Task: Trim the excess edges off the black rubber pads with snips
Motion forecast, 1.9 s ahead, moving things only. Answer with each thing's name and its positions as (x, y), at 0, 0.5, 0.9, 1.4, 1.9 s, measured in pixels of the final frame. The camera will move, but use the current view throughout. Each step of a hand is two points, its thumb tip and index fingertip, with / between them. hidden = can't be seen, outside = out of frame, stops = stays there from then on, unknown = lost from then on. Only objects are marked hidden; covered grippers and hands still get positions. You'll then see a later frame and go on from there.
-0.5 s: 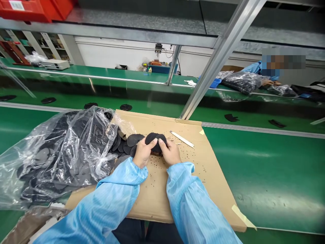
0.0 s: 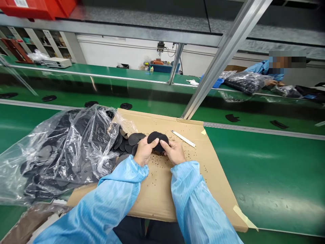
stack of black rubber pads: (156, 140) (155, 139) (156, 140) (154, 129) (139, 139)
left hand: (160, 139)/(158, 136) (155, 134)/(155, 138) (157, 136)/(157, 139) (155, 129)/(152, 124) (177, 146)/(178, 138)
right hand: (160, 141)/(161, 149) (160, 142)/(155, 139) (160, 143)/(157, 140) (185, 158)/(182, 149) (210, 191)/(205, 182)

